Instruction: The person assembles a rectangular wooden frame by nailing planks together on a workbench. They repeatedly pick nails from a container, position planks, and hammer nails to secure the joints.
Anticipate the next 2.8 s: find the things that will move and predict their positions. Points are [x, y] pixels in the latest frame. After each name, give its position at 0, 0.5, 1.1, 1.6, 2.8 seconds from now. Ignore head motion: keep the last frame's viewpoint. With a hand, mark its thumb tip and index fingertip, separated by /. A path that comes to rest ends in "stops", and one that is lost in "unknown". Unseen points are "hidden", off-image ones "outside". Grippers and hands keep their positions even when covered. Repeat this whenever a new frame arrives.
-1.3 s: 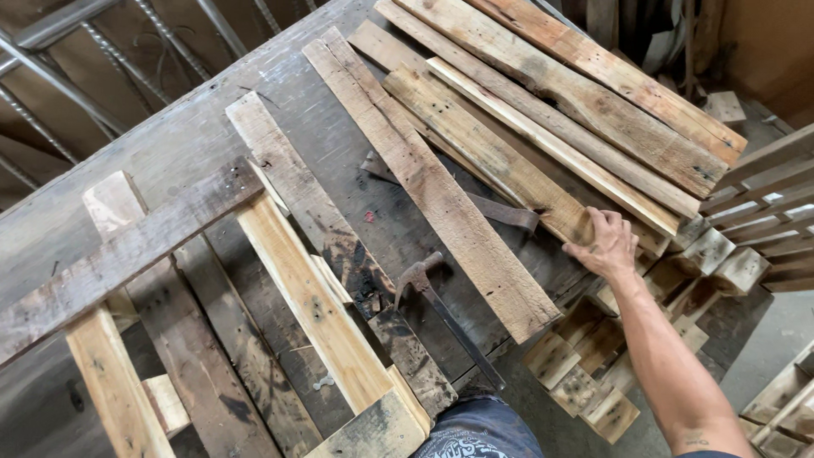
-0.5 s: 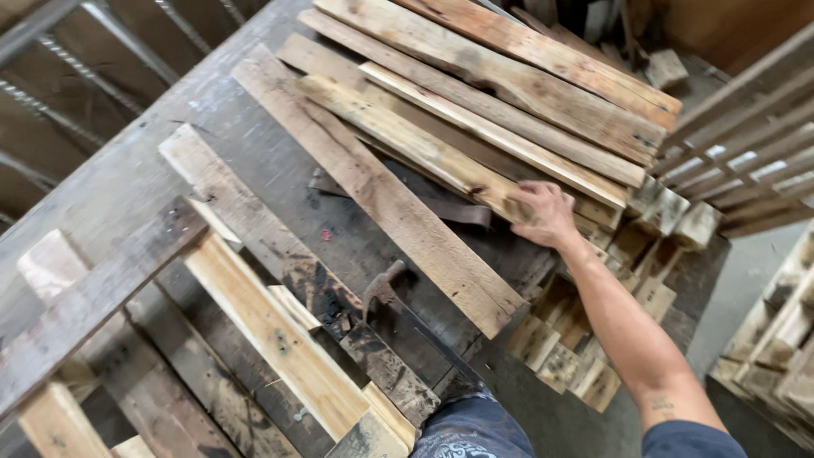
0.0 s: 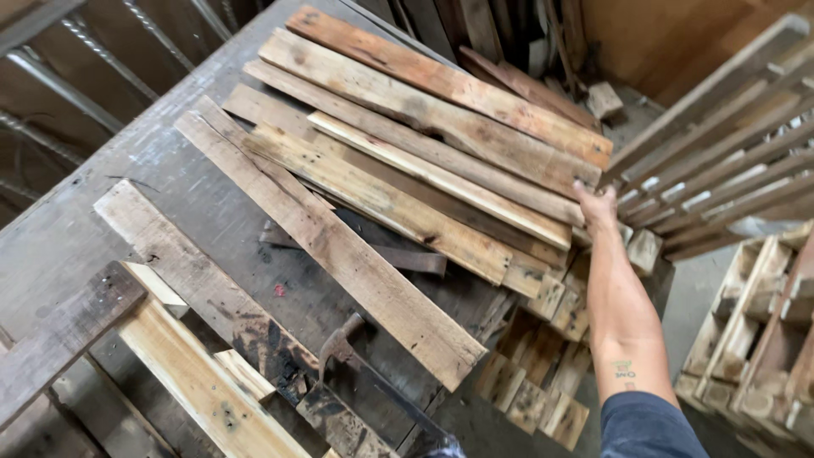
narrow brown wooden plank: [413, 142] [420, 153] [363, 266] [153, 434] outside
right hand: [567, 178]/[608, 173] [563, 210]/[589, 199] [509, 326]/[504, 298] [395, 296]/[387, 277] [351, 366]/[348, 334]

